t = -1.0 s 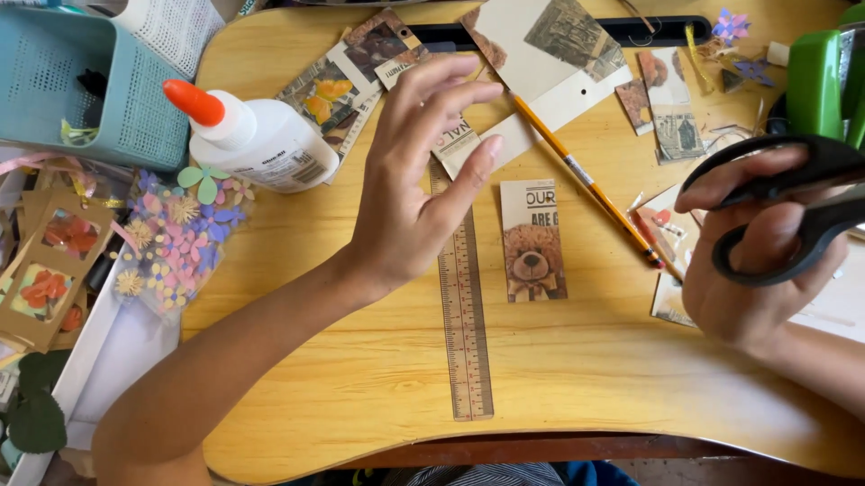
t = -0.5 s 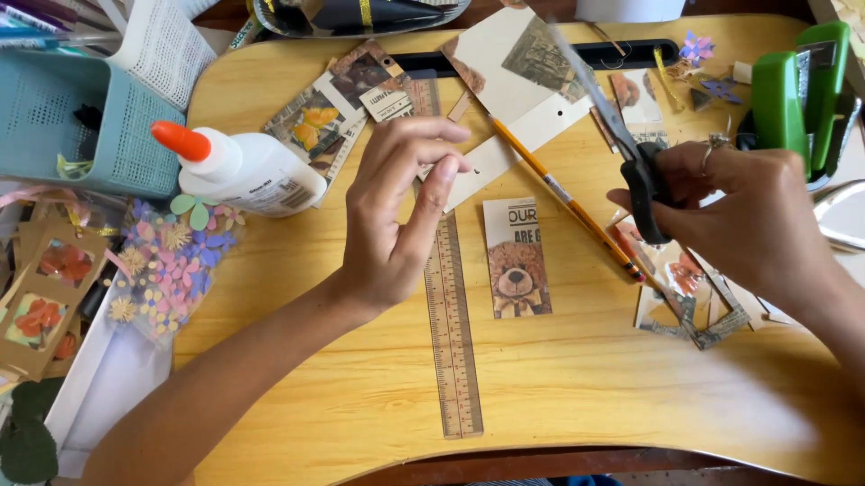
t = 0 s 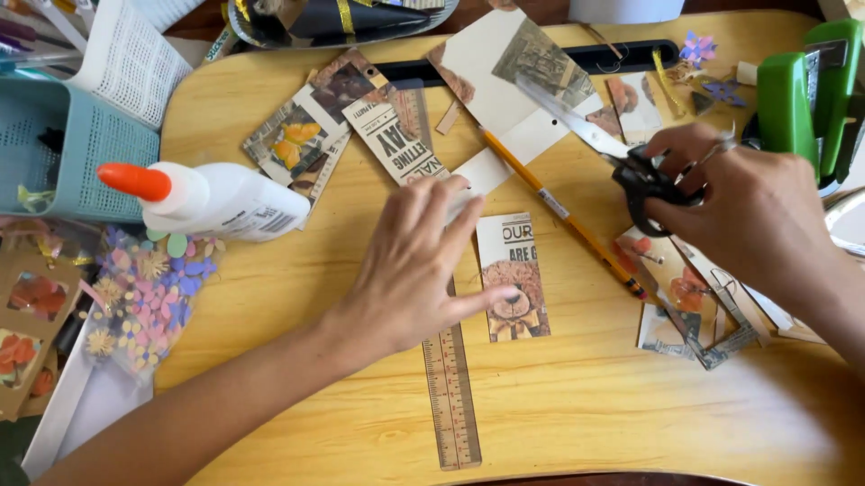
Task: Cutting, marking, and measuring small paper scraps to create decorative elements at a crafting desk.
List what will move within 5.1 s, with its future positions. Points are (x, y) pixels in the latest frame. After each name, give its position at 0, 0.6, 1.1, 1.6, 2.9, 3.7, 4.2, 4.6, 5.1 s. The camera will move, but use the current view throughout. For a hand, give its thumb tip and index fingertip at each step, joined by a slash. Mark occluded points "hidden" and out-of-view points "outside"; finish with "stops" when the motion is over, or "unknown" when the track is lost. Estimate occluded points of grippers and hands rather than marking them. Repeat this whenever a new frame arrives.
black-handled scissors: (622, 158) (615, 194) (604, 194) stops
teddy bear paper tag: (512, 275) (499, 277) (501, 361) (386, 32) (297, 122) stops
white glue bottle with orange cap: (223, 201) (223, 201) (223, 201) (209, 190) (253, 252) stops
large cream collage sheet with cut-outs: (511, 84) (511, 84) (511, 84) (511, 84) (511, 84) (511, 84) (543, 73) (550, 21) (639, 328)
left hand: (515, 294)/(477, 199) (496, 255)/(494, 272) (481, 343)/(488, 320) (268, 202)/(231, 154) (349, 341)/(352, 316) (496, 160)/(469, 97) (483, 35)/(505, 23) outside (614, 286)/(664, 264)
right hand: (650, 198)/(656, 150) (648, 216)/(633, 187) (537, 321)/(513, 294) outside (587, 296)/(576, 255) (624, 317)/(602, 290) (617, 322)/(601, 295) (622, 317)/(603, 295) (788, 211)/(707, 256)

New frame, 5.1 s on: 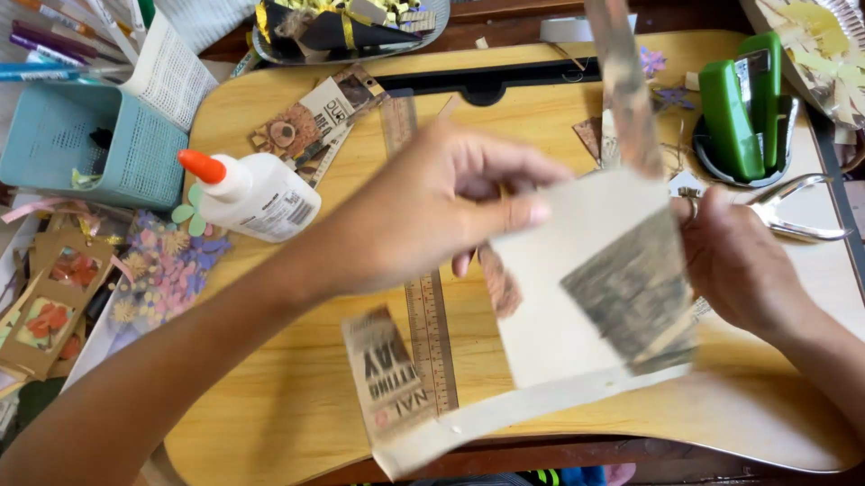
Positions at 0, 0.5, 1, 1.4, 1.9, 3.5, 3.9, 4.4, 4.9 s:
large cream collage sheet with cut-outs: (588, 283) (511, 266) (512, 265) (508, 265) (508, 264) (486, 289) (450, 281) (469, 285) (469, 285)
yellow pencil: (532, 221) (532, 221) (532, 221) (532, 221) (532, 221) (532, 221) (532, 221) (532, 221) (563, 244)
left hand: (539, 217)/(578, 199) (455, 249)/(460, 258) (449, 283)/(456, 275) (455, 284)/(446, 296) (453, 282)/(443, 293) (417, 473)/(439, 468) (403, 385)/(415, 358) (442, 338)/(440, 280) (441, 334)/(437, 281)
right hand: (717, 186)/(655, 231) (580, 263)/(571, 253) (578, 256)/(573, 238) (579, 257)/(575, 242) (586, 250)/(577, 242) (491, 226)/(467, 218) (606, 247)/(576, 248) (592, 292)/(574, 303) (592, 255)/(562, 261)

